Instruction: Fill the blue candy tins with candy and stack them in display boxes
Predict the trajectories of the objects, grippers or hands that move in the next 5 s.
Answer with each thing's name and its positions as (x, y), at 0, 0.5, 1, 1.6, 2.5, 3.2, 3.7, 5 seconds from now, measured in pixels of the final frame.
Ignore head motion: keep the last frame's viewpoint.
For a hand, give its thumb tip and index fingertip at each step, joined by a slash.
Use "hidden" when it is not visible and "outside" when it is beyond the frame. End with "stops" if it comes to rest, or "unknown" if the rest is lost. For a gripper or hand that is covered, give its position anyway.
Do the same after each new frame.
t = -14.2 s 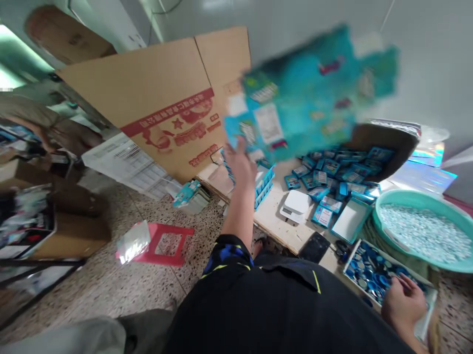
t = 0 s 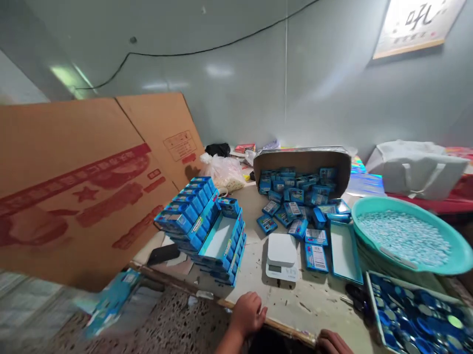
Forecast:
white digital scale: (282, 257) (282, 257) (282, 257) (282, 257) (282, 257) (282, 257) (288, 255) (293, 263)
left hand: (260, 310)/(258, 313) (261, 298)/(261, 309) (261, 292)/(261, 295) (262, 289)/(262, 298) (266, 293)/(264, 304) (267, 294)/(265, 304) (285, 268)/(267, 258) (274, 264)/(279, 262)
right hand: (313, 346)/(312, 347) (321, 331)/(320, 326) unknown

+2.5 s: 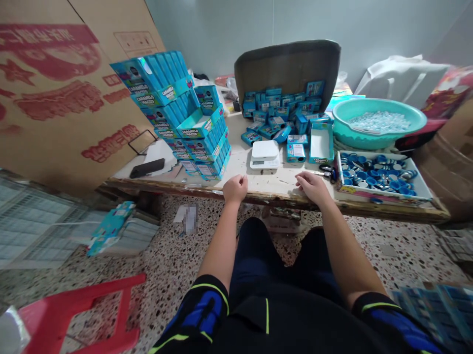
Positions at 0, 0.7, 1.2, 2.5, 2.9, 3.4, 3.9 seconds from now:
left hand: (245, 177)/(243, 186) (245, 177)/(244, 186) (263, 160)/(246, 158) (251, 152)/(257, 155) (258, 152)/(256, 152) (253, 152)/(254, 153) (250, 159)/(254, 153)
right hand: (298, 178)/(296, 180) (298, 178)/(296, 180) (296, 181)/(295, 184) (283, 154)/(282, 153) (284, 152)/(283, 153) (283, 153)/(282, 154) (281, 159)/(279, 154)

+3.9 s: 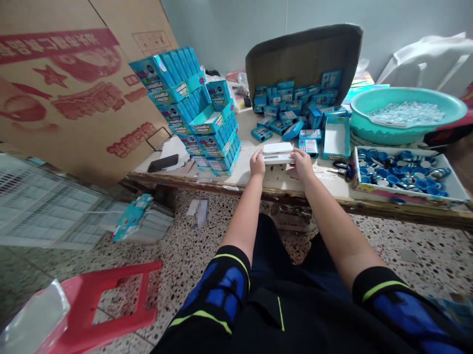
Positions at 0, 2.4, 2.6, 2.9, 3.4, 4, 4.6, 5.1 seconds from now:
white digital scale: (278, 153) (279, 157) (279, 157) (280, 159) (280, 161) stops
left hand: (260, 154)/(263, 149) (267, 154)/(264, 154) (267, 155)/(264, 153) (269, 157)/(265, 152) (267, 156)/(267, 155) (266, 158)/(269, 158) stops
right hand: (291, 155)/(289, 149) (292, 152)/(294, 154) (293, 152)/(295, 155) (289, 151)/(289, 155) (292, 155)/(289, 158) stops

